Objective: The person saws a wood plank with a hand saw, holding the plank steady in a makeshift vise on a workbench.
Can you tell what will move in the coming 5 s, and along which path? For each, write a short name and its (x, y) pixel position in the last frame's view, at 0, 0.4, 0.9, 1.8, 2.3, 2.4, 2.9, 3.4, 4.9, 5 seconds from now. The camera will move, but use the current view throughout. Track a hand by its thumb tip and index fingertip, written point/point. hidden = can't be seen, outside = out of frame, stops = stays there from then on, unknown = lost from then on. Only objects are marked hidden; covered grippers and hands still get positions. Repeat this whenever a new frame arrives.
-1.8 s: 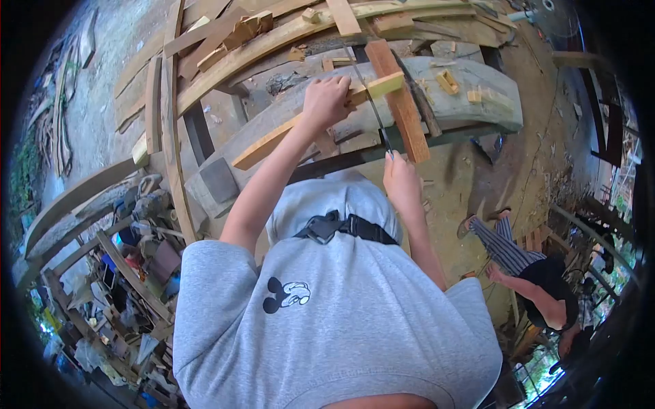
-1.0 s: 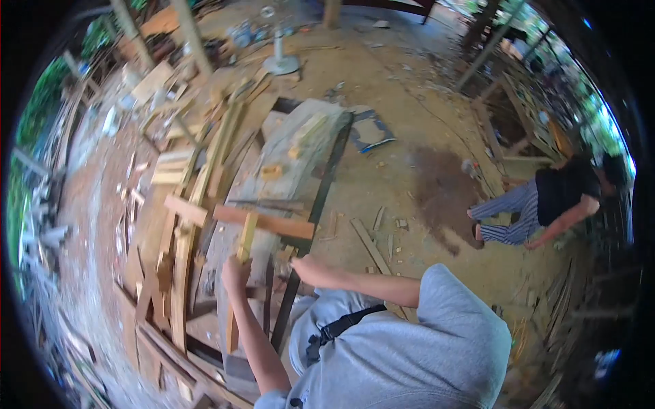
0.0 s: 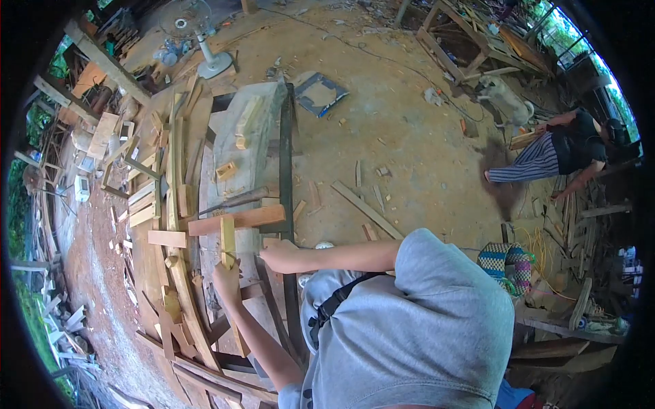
pale yellow wood plank: (231, 284) (230, 284) (225, 284) (216, 283) (219, 285) (218, 286) (218, 288) (222, 292) (226, 287) (227, 286)
thin-bladed hand saw: (244, 253) (236, 253) (233, 252) (230, 255) (230, 254) (229, 252) (220, 252) (213, 251) (237, 255) (239, 255)
left hand: (238, 262)/(233, 264) (236, 263)/(216, 263) (230, 268)/(218, 267) (223, 271)/(214, 266) (222, 269)/(222, 266) (223, 269)/(222, 266) (222, 271)/(220, 267) (224, 272)/(222, 269) (237, 264)/(215, 264) (238, 264)/(218, 265)
right hand: (271, 260)/(272, 258) (263, 258)/(267, 257) (256, 255)/(261, 254) (250, 259)/(257, 257) (246, 257)/(255, 256) (246, 258)/(254, 256) (244, 257)/(253, 256) (245, 259)/(254, 256) (260, 257)/(269, 256) (260, 257)/(269, 256)

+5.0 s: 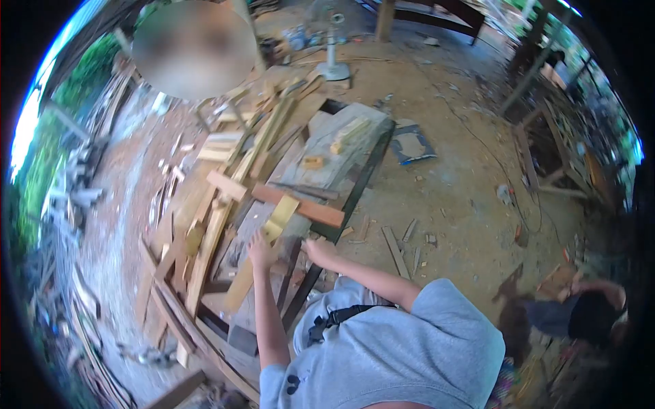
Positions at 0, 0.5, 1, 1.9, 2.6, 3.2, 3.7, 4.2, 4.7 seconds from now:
pale yellow wood plank: (260, 251) (260, 251) (258, 251) (270, 263) (266, 252) (264, 260) (260, 258) (262, 251) (262, 252)
thin-bladed hand saw: (287, 232) (288, 231) (287, 231) (290, 238) (295, 236) (288, 233) (293, 235) (301, 233) (280, 221)
left hand: (280, 239)/(263, 230) (280, 239)/(266, 233) (279, 237)/(263, 231) (293, 267)/(266, 241) (280, 258)/(261, 239) (282, 246)/(271, 240) (278, 241)/(263, 235) (279, 231)/(264, 222) (277, 236)/(272, 237)
right hand: (304, 244)/(311, 248) (305, 244)/(311, 246) (302, 244)/(310, 247) (319, 255)/(320, 254) (312, 251)/(318, 254) (317, 255)/(321, 256) (324, 254)/(332, 257) (334, 258)/(341, 261) (306, 237)/(312, 240)

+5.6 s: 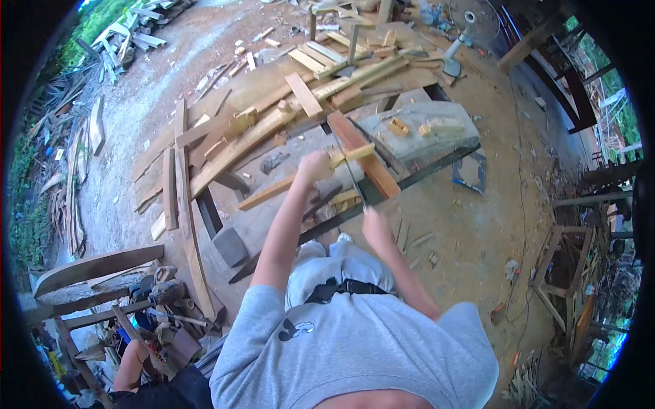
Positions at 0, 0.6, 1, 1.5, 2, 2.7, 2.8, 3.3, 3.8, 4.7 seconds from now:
pale yellow wood plank: (305, 174) (307, 176) (305, 179) (299, 171) (302, 170) (304, 174) (311, 180) (325, 178) (321, 176) (295, 169)
thin-bladed hand saw: (352, 175) (353, 173) (346, 162) (348, 170) (336, 156) (342, 161) (346, 170) (351, 190) (348, 187) (348, 176)
left hand: (328, 169)/(322, 165) (327, 170)/(325, 166) (328, 175)/(326, 172) (328, 171)/(322, 170) (322, 171)/(318, 151) (330, 172)/(328, 160) (334, 180)/(332, 172) (328, 179)/(318, 169) stops
right hand: (365, 211)/(366, 216) (368, 207)/(368, 213) (355, 190)/(358, 197) (361, 204)/(364, 210) (346, 177)/(349, 182) (352, 184)/(353, 190) (352, 190)/(352, 194) (361, 219)/(360, 218) (358, 221)/(358, 221) (364, 212)/(366, 217)

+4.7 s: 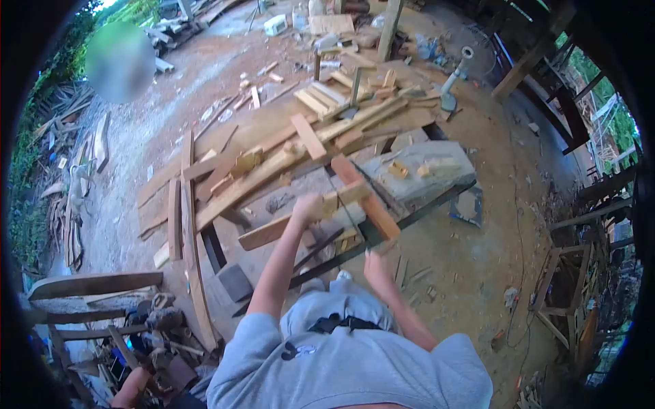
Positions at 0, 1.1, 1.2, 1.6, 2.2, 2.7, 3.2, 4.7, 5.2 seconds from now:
thin-bladed hand saw: (351, 219) (346, 207) (344, 208) (341, 200) (341, 201) (341, 198) (351, 209) (352, 219) (348, 213)
left hand: (333, 217)/(319, 210) (329, 223)/(323, 208) (343, 200)/(337, 179) (196, 295)/(172, 77) (341, 262)/(279, 148) (332, 217)/(324, 196) (336, 216)/(326, 199) (330, 217)/(325, 210) (328, 218)/(323, 213)
right hand: (366, 253)/(368, 258) (353, 232)/(356, 237) (351, 229)/(354, 235) (348, 226)/(351, 231) (348, 225)/(351, 233) (348, 223)/(352, 231) (358, 234)/(360, 242) (362, 241)/(363, 245) (362, 242)/(363, 248)

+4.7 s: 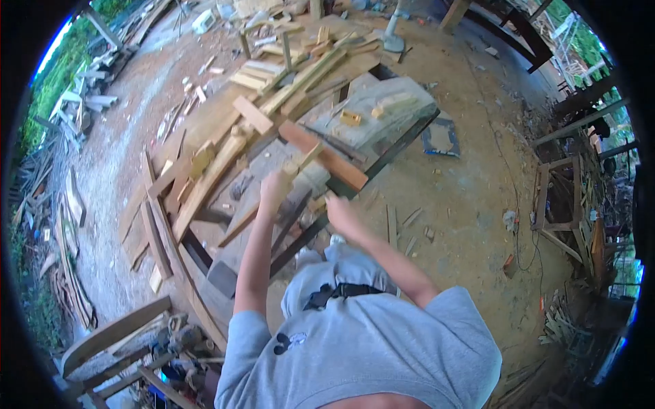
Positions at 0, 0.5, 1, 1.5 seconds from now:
thin-bladed hand saw: (311, 180) (305, 175) (295, 167) (292, 165)
right hand: (328, 199)/(331, 204) (327, 200)/(331, 206) (314, 193)/(321, 199) (313, 189)/(319, 195)

